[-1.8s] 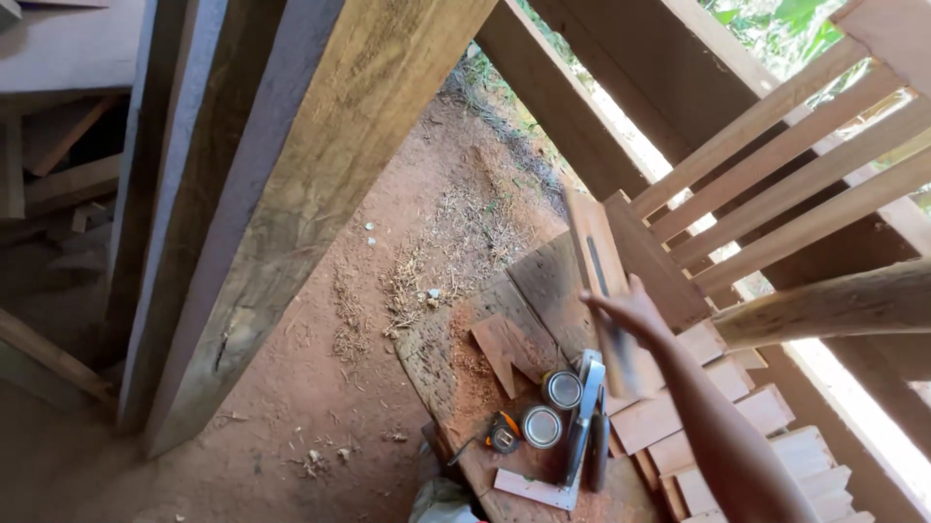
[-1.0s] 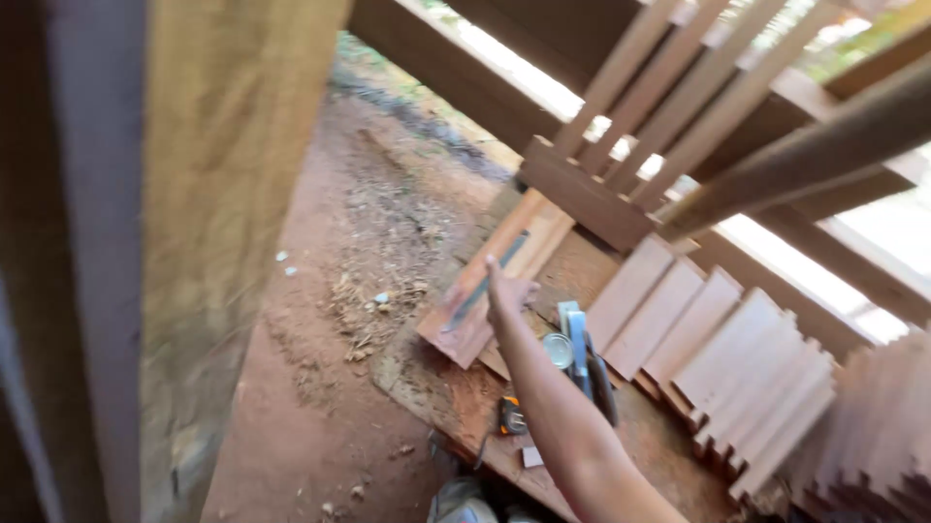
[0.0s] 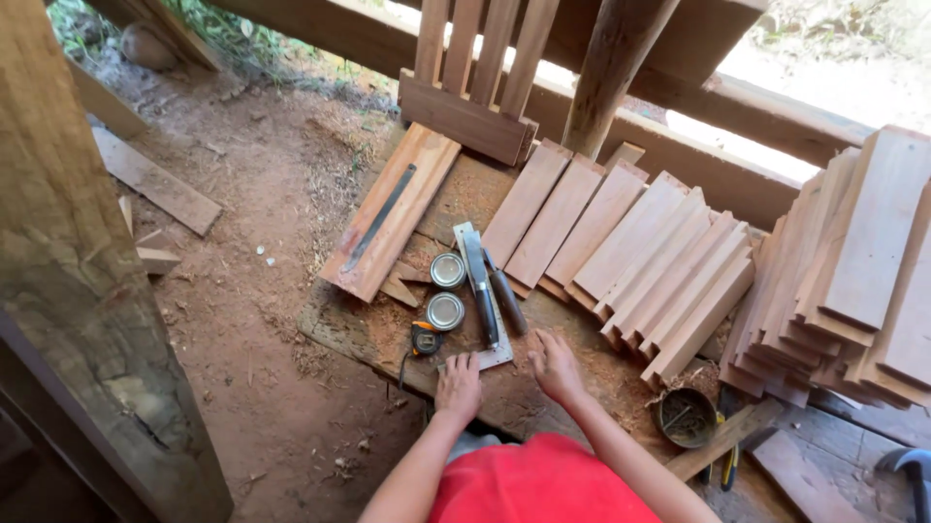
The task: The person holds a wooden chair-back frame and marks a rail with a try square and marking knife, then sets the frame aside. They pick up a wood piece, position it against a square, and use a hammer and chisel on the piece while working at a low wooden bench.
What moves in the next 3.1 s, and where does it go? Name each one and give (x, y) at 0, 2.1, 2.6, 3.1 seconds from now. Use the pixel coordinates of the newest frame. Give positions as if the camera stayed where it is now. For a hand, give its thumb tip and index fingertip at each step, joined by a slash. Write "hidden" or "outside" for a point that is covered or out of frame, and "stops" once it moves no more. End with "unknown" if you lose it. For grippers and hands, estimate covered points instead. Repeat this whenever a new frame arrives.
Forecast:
black-handled chisel: (480, 288) (480, 315) (496, 335) (550, 408)
claw hammer: (916, 479) hidden (629, 464) (557, 423)
left hand: (476, 380)/(472, 352) (492, 365)/(470, 348) (496, 388)/(475, 352) (526, 464)/(520, 408)

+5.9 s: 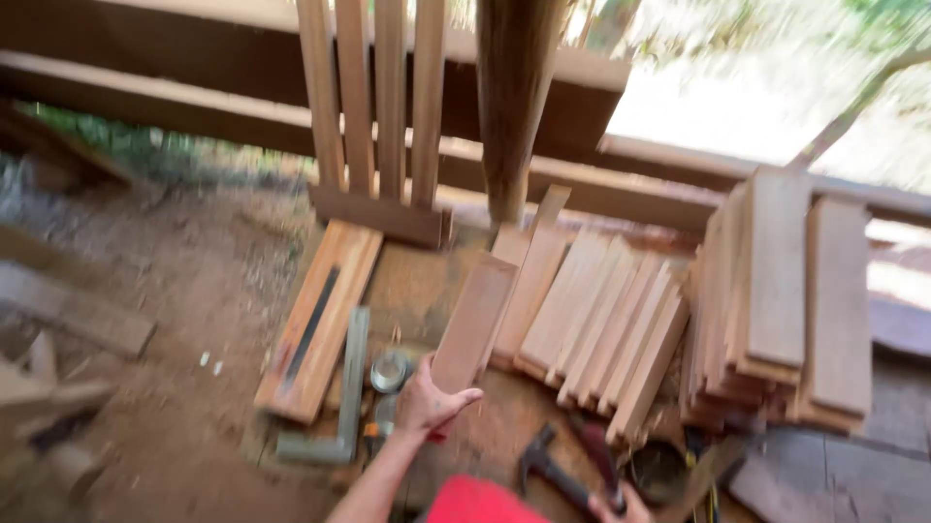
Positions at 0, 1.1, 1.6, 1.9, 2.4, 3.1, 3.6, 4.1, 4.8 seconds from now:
black-handled chisel: (599, 462) outside (448, 488) outside outside (412, 503) (411, 512) outside (556, 519)
claw hammer: (564, 479) outside outside outside outside stops
short wooden rail with tenons: (473, 327) (476, 477) (478, 451) (423, 494) outside (443, 461) (438, 460) (446, 496) (440, 494)
left hand: (477, 394)/(435, 357) (475, 501)/(480, 489) (461, 505)/(439, 474) outside outside (425, 514)/(405, 491) (419, 506)/(401, 509) outside outside/(410, 484)
right hand: (594, 499)/(606, 481) (566, 518)/(539, 518) outside/(606, 507) outside (492, 479)/(499, 462) outside (735, 490)/(732, 505) outside/(537, 517) outside

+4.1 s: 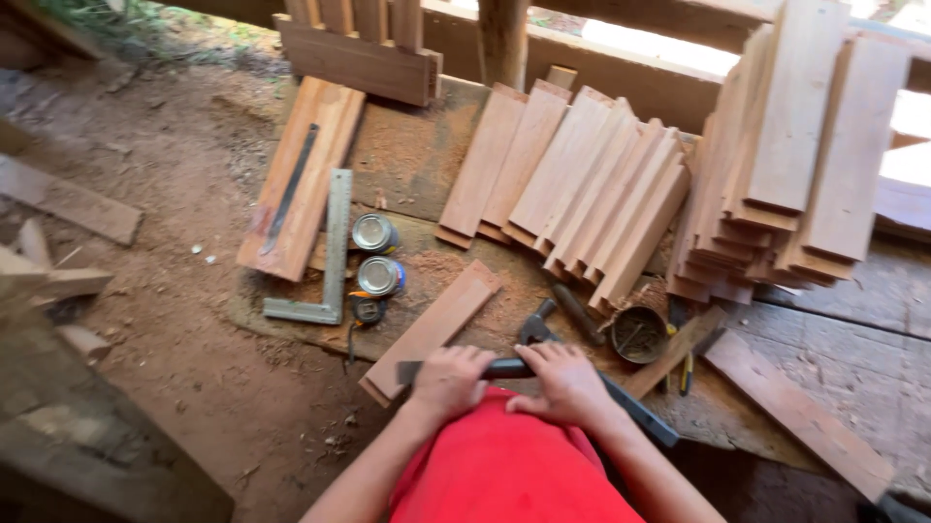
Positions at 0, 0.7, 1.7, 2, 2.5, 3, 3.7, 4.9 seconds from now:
black-handled chisel: (480, 369) (539, 344) (484, 385) (481, 382) (479, 380) (469, 366) (469, 370) (460, 361)
short wooden rail with tenons: (432, 330) (430, 346) (404, 397) (403, 395) (403, 394) stops
left hand: (480, 378)/(487, 355) (431, 379)/(400, 340) (402, 437)/(376, 414) (402, 437)/(377, 414) (403, 436)/(379, 413) (412, 433)/(379, 410) (402, 434)/(379, 410) (416, 430)/(382, 411)
right hand: (505, 408)/(521, 345) (553, 393)/(553, 354) (509, 419)/(498, 387) (506, 417)/(497, 386) (504, 415)/(495, 382) (489, 399)/(483, 372) (491, 404)/(483, 373) (481, 393)/(473, 367)

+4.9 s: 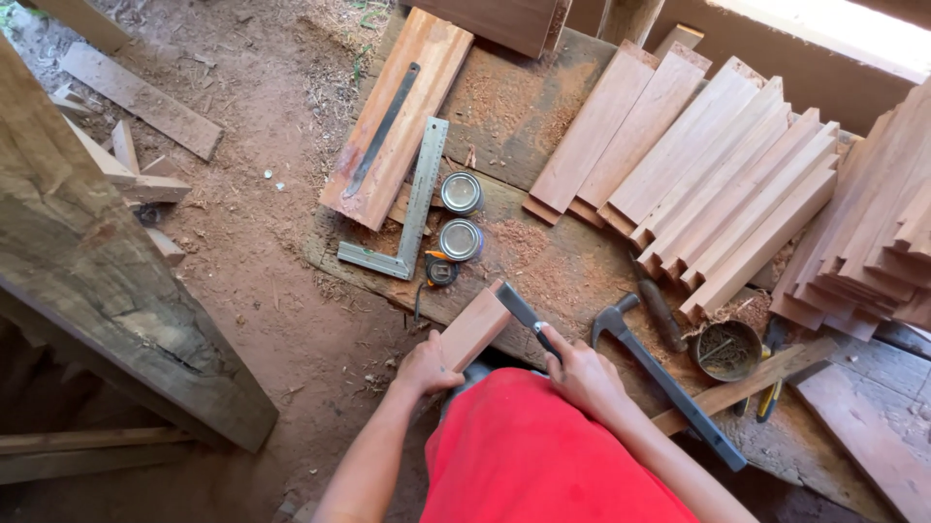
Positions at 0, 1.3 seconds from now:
black-handled chisel: (532, 323) (605, 339)
short wooden rail with tenons: (465, 334) (484, 319)
left hand: (470, 378)/(436, 351) (481, 322)/(494, 319)
right hand: (550, 360)/(544, 331) (619, 390)/(630, 352)

